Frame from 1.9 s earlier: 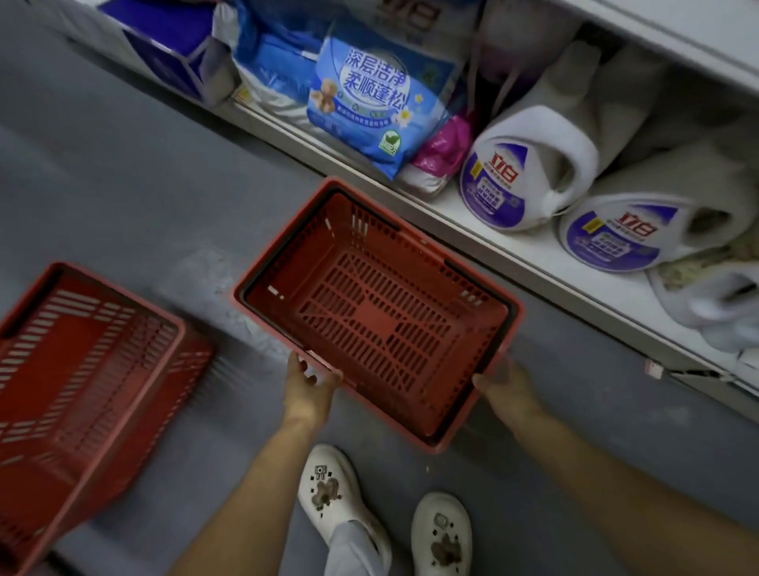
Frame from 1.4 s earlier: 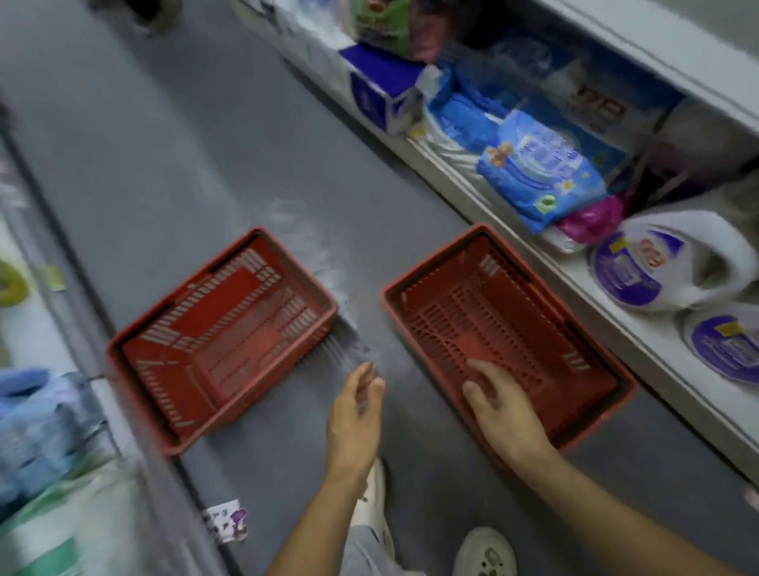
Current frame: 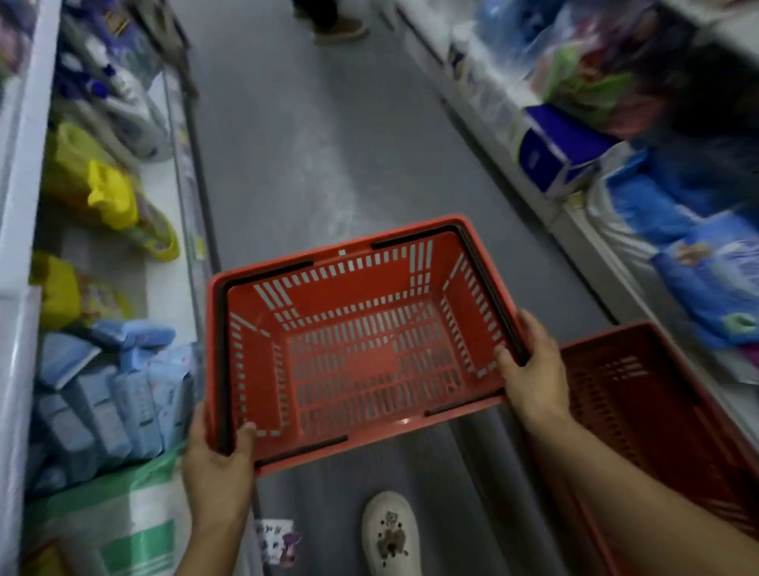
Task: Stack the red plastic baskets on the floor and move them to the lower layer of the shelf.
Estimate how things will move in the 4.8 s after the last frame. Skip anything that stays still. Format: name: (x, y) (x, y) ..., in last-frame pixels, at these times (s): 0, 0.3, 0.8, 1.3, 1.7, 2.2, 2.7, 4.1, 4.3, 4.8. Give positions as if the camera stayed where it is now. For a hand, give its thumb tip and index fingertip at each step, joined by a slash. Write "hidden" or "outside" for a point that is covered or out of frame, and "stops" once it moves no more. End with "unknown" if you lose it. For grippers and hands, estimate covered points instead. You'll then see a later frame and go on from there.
red shopping basket: (652, 445) (652, 445) (652, 445) (652, 445) (652, 445) (652, 445) (650, 484) outside hidden hidden
red shopping basket: (365, 344) (487, 335) (738, 444) (725, 464) (704, 460) (657, 470) (634, 469) outside hidden hidden
left hand: (253, 421)/(215, 392) (340, 368)/(313, 328) (621, 368)/(592, 311) (648, 447)/(585, 366) (625, 401)/(601, 346) (621, 484)/(589, 439) outside/(607, 535) outside unknown
right hand: (502, 353)/(528, 314) (688, 413)/(729, 386) outside outside outside outside outside outside unknown

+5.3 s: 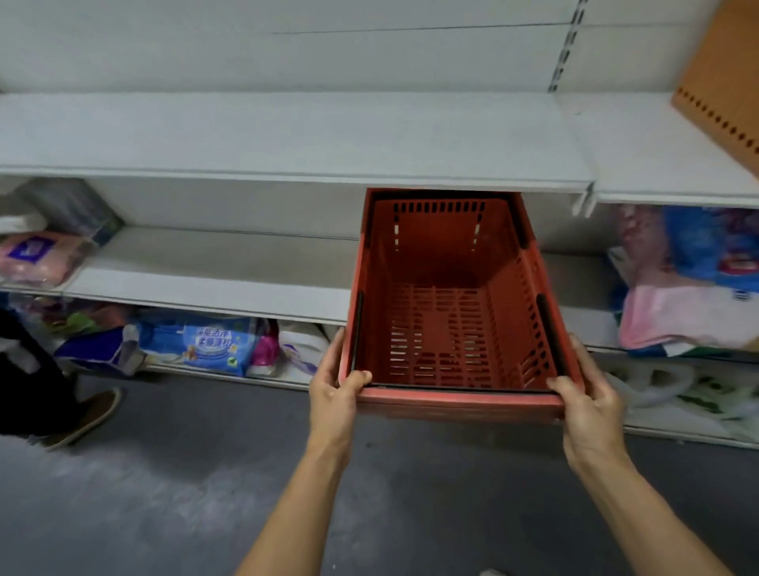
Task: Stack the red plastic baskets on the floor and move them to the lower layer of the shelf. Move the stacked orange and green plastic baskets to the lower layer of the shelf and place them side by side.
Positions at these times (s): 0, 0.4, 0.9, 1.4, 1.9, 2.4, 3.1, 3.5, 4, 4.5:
red shopping basket: (453, 315) (560, 292) (579, 295) (593, 299) (593, 309) stops
red shopping basket: (453, 299) (562, 276) (583, 280) (600, 282) stops
stack of orange and green baskets: (726, 77) (726, 77) (726, 77) (726, 77) (726, 77) (726, 77) outside outside (570, 130) (302, 302)
left hand: (365, 381)/(351, 331) (477, 316)/(467, 272) (500, 320)/(490, 271) (523, 311)/(501, 276) (709, 346)/(719, 326) outside outside outside unknown
right hand: (546, 383)/(566, 336) (652, 336)/(669, 296) (674, 338)/(687, 296) (697, 334)/(700, 296) outside outside outside outside outside (357, 397)/(373, 282)

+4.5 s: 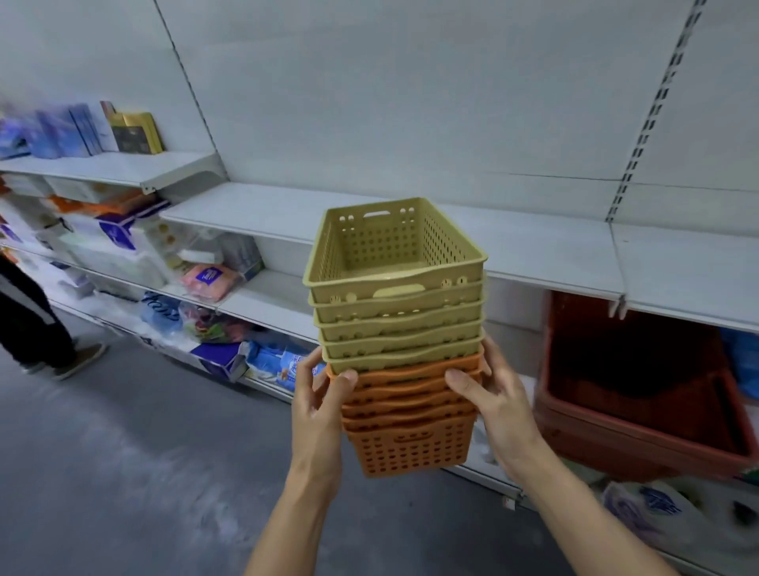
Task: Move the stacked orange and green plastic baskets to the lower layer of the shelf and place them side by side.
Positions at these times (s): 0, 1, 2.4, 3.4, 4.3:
stack of orange and green baskets: (400, 338) (413, 385) (492, 349) (493, 344) (491, 336)
left hand: (354, 377)/(340, 349) (352, 428)/(351, 402) (456, 331)/(442, 319) (513, 381)/(517, 334) (487, 347)/(512, 312)
right hand: (440, 376)/(454, 326) (417, 441)/(443, 400) (561, 411)/(619, 421) (548, 426)/(562, 384) (551, 434)/(554, 400)

